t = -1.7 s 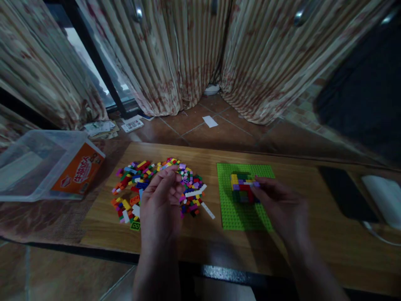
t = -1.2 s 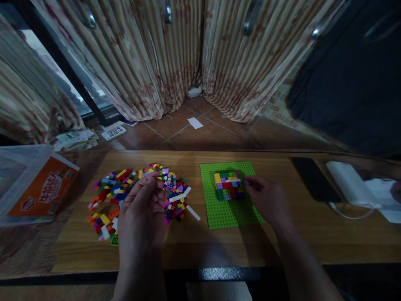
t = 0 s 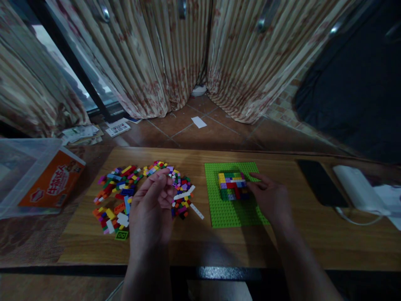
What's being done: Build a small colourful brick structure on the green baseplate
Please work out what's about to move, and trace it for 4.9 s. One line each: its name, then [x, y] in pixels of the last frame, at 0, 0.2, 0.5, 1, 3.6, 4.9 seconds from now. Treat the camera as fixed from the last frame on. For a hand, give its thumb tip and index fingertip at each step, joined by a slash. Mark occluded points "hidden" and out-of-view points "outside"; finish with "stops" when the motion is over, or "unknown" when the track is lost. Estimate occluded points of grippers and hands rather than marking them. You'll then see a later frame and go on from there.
right hand: [248, 182]/[248, 175] [247, 182]/[247, 175] [245, 181]/[245, 176] [247, 177]/[249, 174] [172, 216]/[168, 210] [239, 190]/[234, 189]

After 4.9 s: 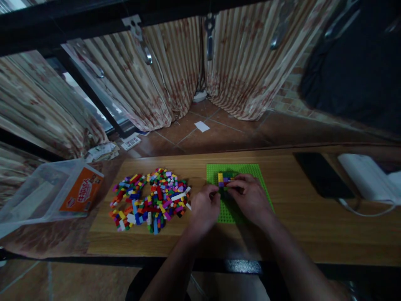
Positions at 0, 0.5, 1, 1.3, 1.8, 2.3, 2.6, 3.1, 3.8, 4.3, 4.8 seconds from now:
long white brick: [189, 207] [189, 207] [189, 207] [189, 207] [189, 207] [189, 207] [189, 207] [189, 207] [189, 207] [189, 211] [199, 203]
left hand: [217, 195]/[220, 190] [221, 195]/[223, 187] [223, 198]/[227, 192] [224, 198]/[227, 192] [225, 196]/[228, 192] [225, 196]/[228, 192] [225, 196]/[232, 193] [226, 197]/[232, 195] [164, 174]/[163, 173] [164, 175]/[164, 172] [187, 177]/[187, 175]
right hand: [230, 188]/[226, 188] [241, 181]/[236, 179] [231, 190]/[224, 184] [231, 186]/[225, 183] [239, 185]/[237, 184] [235, 189]/[233, 189] [235, 188]/[232, 189] [235, 189]/[231, 191] [214, 198]/[213, 199] [197, 213]/[196, 217] [206, 205]/[202, 207]

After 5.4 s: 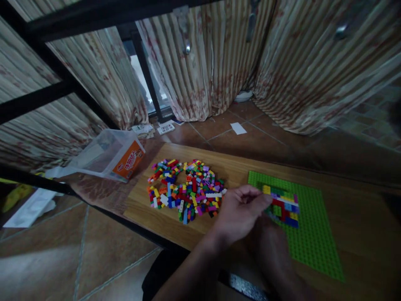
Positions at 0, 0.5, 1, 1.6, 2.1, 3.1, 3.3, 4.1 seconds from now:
blue brick: hidden hidden hidden hidden hidden [316, 216] [299, 214] [293, 208]
left hand: [275, 195]/[265, 205] [265, 191]/[260, 205] [209, 172]/[203, 188] [202, 170]/[195, 190] [219, 174]/[221, 188] [271, 211]/[271, 210] [273, 213]/[274, 210] [279, 233]/[285, 208]

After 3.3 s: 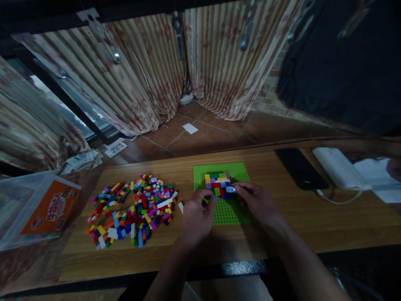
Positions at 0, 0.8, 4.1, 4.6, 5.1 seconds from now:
left hand: [213, 199]/[214, 196] [224, 212]/[223, 189] [179, 209]/[176, 226] [136, 210]/[138, 235] [137, 210]/[144, 226]
right hand: [234, 185]/[230, 188] [230, 185]/[229, 188] [123, 221]/[123, 220] [109, 232]/[109, 230] [173, 189]/[174, 185]

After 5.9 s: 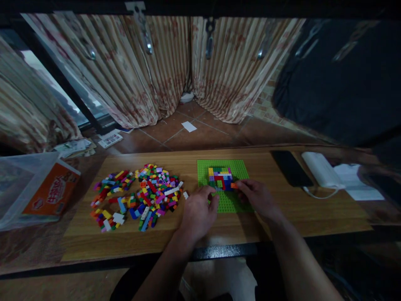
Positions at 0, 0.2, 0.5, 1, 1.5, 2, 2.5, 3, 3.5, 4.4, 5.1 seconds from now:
left hand: [216, 196]/[218, 196] [224, 204]/[224, 193] [227, 207]/[224, 190] [228, 207]/[228, 190] [228, 208]/[228, 189] [229, 208]/[229, 191] [202, 178]/[204, 175] [158, 167]/[159, 164] [122, 167]/[122, 165] outside outside
right hand: [235, 182]/[234, 187] [232, 182]/[233, 188] [232, 183]/[233, 188] [237, 181]/[235, 188] [232, 182]/[233, 187] [231, 182]/[233, 189] [227, 182]/[232, 188] [226, 184]/[232, 190] [192, 202]/[191, 201] [119, 240]/[115, 228] [137, 219]/[135, 211]

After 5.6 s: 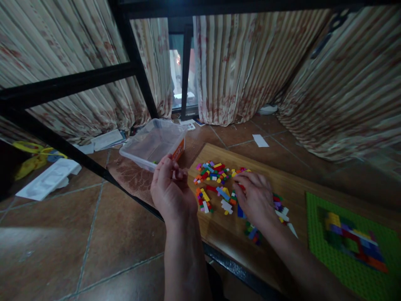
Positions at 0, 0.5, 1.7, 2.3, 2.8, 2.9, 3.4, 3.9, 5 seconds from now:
left hand: [173, 157]/[171, 158] [176, 156]/[174, 158] [190, 155]/[188, 157] [191, 154]/[190, 156] [196, 153]/[194, 156] [195, 151]/[195, 156] [200, 153]/[199, 158] [204, 154]/[204, 159] [210, 154]/[209, 158]
right hand: [236, 185]/[233, 180] [222, 173]/[224, 177] [254, 195]/[248, 194] [252, 200]/[250, 197] [241, 189]/[236, 187] [254, 193]/[247, 191] [256, 217]/[251, 215] [271, 239]/[269, 229] [272, 218]/[266, 215]

